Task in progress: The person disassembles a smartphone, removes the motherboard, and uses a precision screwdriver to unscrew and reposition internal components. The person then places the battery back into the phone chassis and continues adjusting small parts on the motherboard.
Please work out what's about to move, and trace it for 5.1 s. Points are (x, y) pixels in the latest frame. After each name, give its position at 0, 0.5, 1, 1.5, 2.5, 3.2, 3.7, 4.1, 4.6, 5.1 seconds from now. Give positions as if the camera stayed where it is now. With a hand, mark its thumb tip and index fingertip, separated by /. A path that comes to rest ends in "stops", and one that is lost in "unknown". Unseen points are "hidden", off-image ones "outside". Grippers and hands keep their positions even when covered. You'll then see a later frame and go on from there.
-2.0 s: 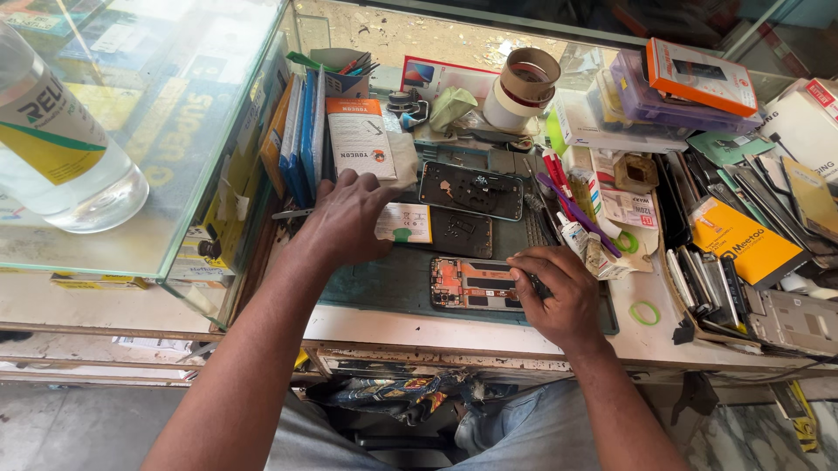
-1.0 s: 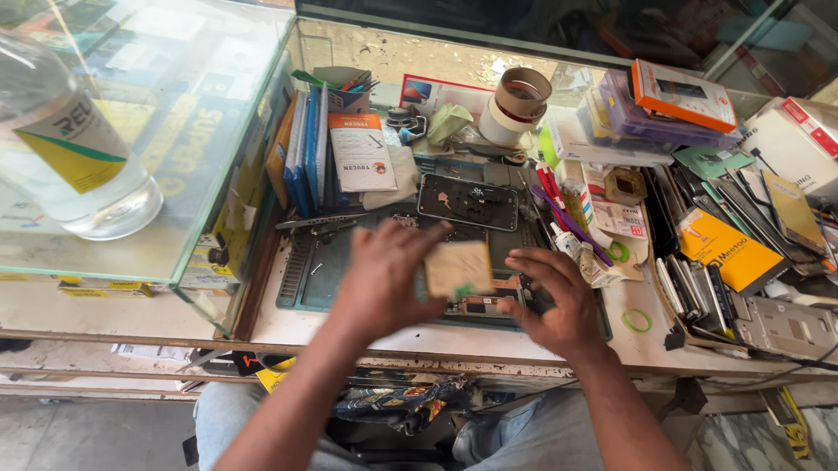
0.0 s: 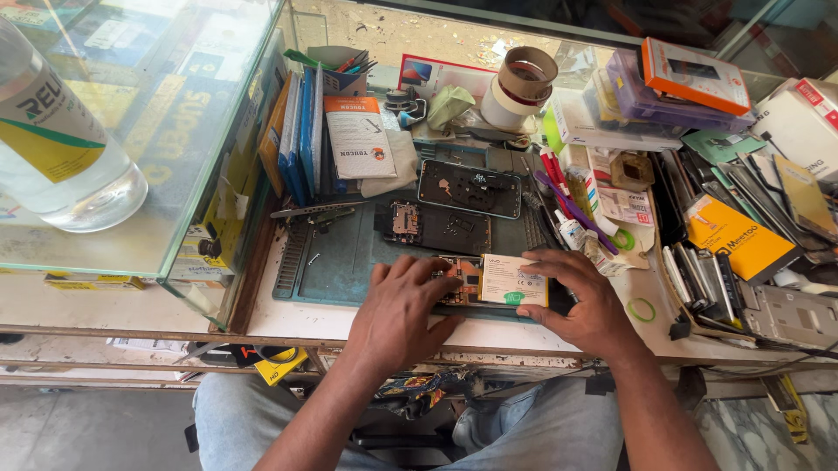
white phone battery with green sticker: (513, 281) (500, 278) (497, 276) (494, 274) (485, 285) stops
left hand: (455, 321)/(454, 281) (459, 323)/(459, 294) (459, 322)/(456, 293) (462, 319)/(453, 288) (459, 306)/(442, 286) (438, 290)/(435, 279) (443, 295)/(444, 285) stops
right hand: (522, 315)/(525, 270) (510, 310)/(512, 269) (509, 303)/(505, 271) (507, 287)/(501, 261) (493, 284)/(469, 268) (493, 284)/(471, 269) (467, 290)/(466, 276) (468, 291)/(467, 277) (467, 290)/(474, 279) (468, 291)/(474, 278)

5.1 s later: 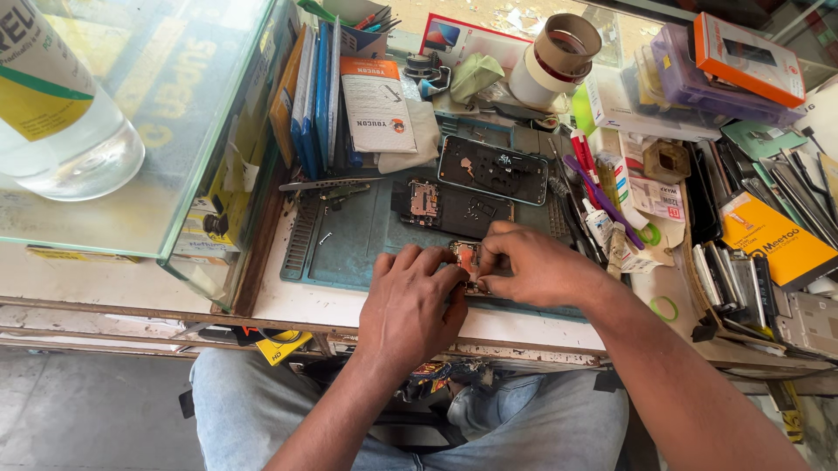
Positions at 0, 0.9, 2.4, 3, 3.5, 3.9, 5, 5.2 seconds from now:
black motherboard cover plate: (420, 200) (420, 200) (420, 200) (449, 216) (534, 248) (511, 250) (480, 255) (476, 263)
left hand: (457, 293)/(456, 280) (435, 291)/(439, 265) (403, 195)/(391, 197) (448, 205)/(446, 213) (481, 257)/(475, 252) (484, 258)/(476, 255) (459, 256)/(451, 253) (437, 243)/(438, 222)
right hand: (482, 286)/(489, 272) (477, 288)/(487, 273) (475, 285)/(484, 274) (482, 272)/(496, 230) (504, 263)/(528, 210) (506, 267)/(517, 224) (476, 291)/(482, 239) (484, 291)/(491, 239)

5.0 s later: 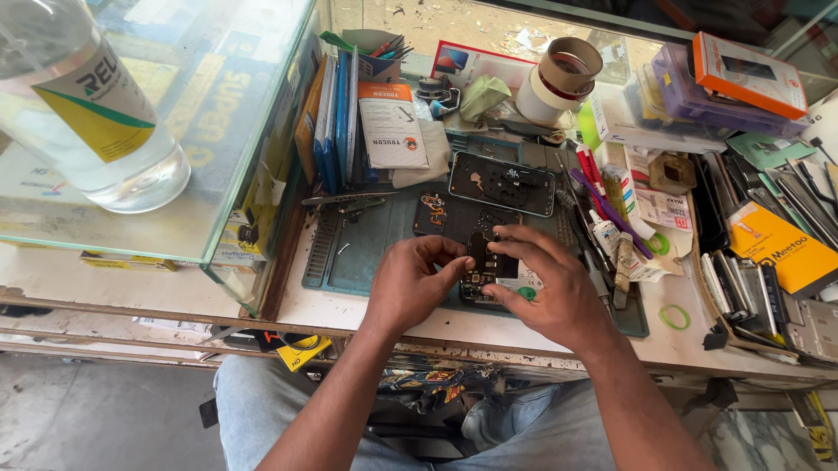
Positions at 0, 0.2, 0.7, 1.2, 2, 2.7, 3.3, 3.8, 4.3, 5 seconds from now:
grey precision screwdriver: hidden hidden hidden hidden hidden hidden hidden (598, 278) (597, 251) (525, 182)
left hand: (469, 263)/(462, 260) (448, 250)/(450, 231) (433, 243)/(438, 228) (444, 253)/(439, 239) (470, 277)/(439, 265) (470, 272)/(468, 264) (472, 278)/(463, 263) stops
right hand: (486, 295)/(491, 246) (494, 295)/(500, 246) (494, 305)/(491, 264) (491, 306)/(490, 268) (489, 296)/(483, 259) (496, 290)/(499, 231) (510, 295)/(502, 263) (599, 278)/(611, 264) (587, 262)/(597, 250) (518, 197)/(528, 145)

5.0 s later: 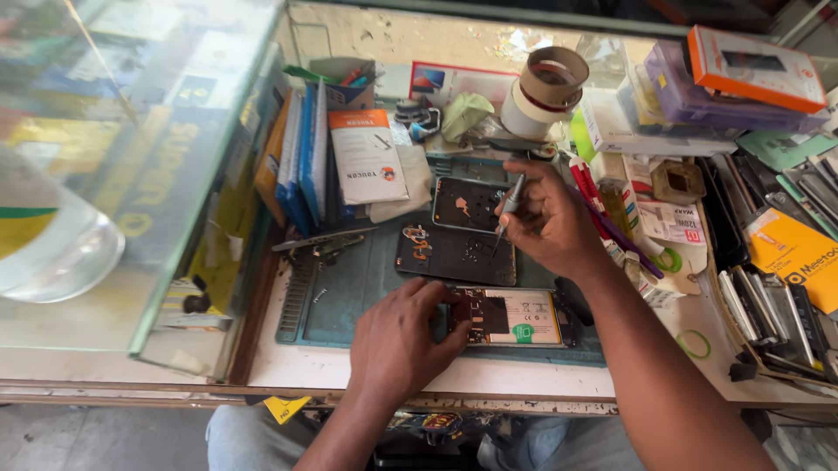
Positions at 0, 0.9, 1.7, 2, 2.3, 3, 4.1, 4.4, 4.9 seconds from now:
black motherboard cover plate: (481, 315) (482, 311) (474, 311) (473, 310) (465, 312) (452, 295) (483, 313) (481, 307) (477, 306)
grey precision screwdriver: (509, 207) (503, 208) (507, 269) (506, 267) (500, 277) (525, 245) (501, 203) stops
left hand: (464, 323)/(449, 306) (463, 323)/(453, 303) (483, 341)/(451, 273) (483, 343)/(451, 276) (485, 347)/(452, 275) (468, 332)/(432, 267) (485, 357)/(475, 273) (486, 348)/(466, 259) (480, 349)/(460, 264)
right hand: (505, 221)/(510, 166) (498, 225)/(499, 173) (503, 296)/(482, 280) (501, 322)/(490, 277) (487, 308)/(486, 289) (505, 230)/(492, 233) (490, 227)/(492, 165) (488, 229)/(490, 168) (489, 230)/(489, 171)

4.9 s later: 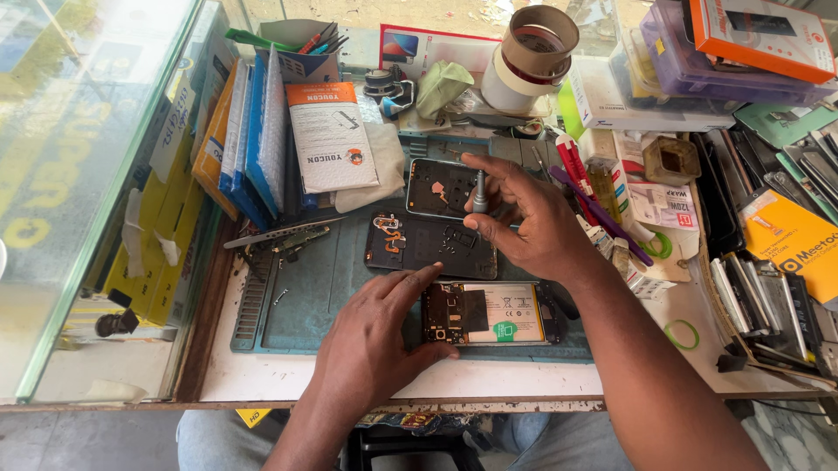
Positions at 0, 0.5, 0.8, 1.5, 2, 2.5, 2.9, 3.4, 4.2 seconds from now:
black motherboard cover plate: (453, 311) (455, 314) (454, 313) (453, 314) (451, 316) (452, 317) (362, 318) (364, 308) (384, 317)
grey precision screwdriver: (479, 198) (478, 202) (476, 207) (476, 206) (483, 202) (487, 202) (475, 222) (471, 233) (461, 252)
left hand: (455, 359)/(434, 264) (453, 355)/(444, 266) (453, 356)/(439, 286) (453, 356)/(438, 280) (452, 360)/(441, 279) (441, 330)/(447, 282) (344, 304)/(346, 262) (386, 293)/(385, 273) (421, 307)/(414, 294)
right hand: (467, 225)/(467, 158) (467, 230)/(465, 159) (464, 237)/(462, 172) (466, 232)/(465, 173) (471, 223)/(477, 159) (473, 223)/(481, 157) (466, 245)/(465, 177) (464, 256)/(466, 195) (460, 273)/(471, 237)

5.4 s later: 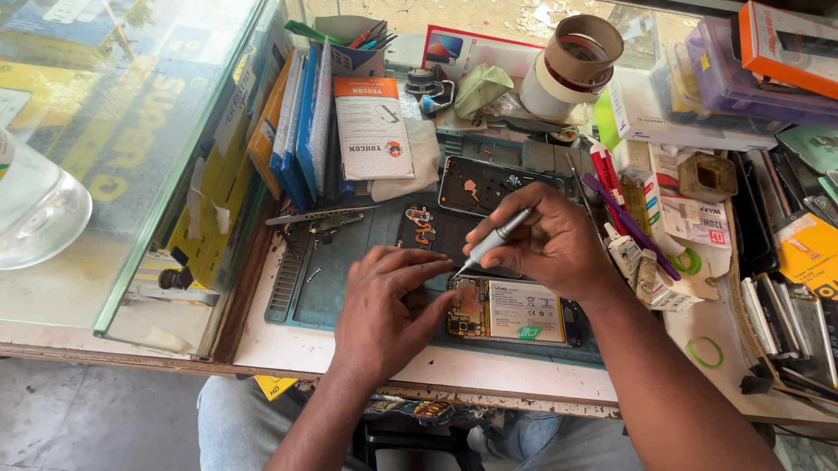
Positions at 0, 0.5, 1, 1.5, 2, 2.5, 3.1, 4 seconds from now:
grey precision screwdriver: (492, 241) (507, 231) (500, 243) (495, 252) (490, 250) (500, 244) (502, 239) (499, 245)
left hand: (450, 297)/(447, 267) (465, 318)/(456, 289) (474, 319)/(461, 302) (472, 318)/(463, 301) (470, 315)/(462, 300) (471, 317)/(458, 302) (469, 313)/(462, 298) (467, 312)/(456, 301)
right hand: (492, 259)/(500, 220) (497, 253)/(496, 210) (488, 265)/(483, 224) (498, 257)/(482, 222) (492, 258)/(475, 221) (481, 256)/(475, 234) stops

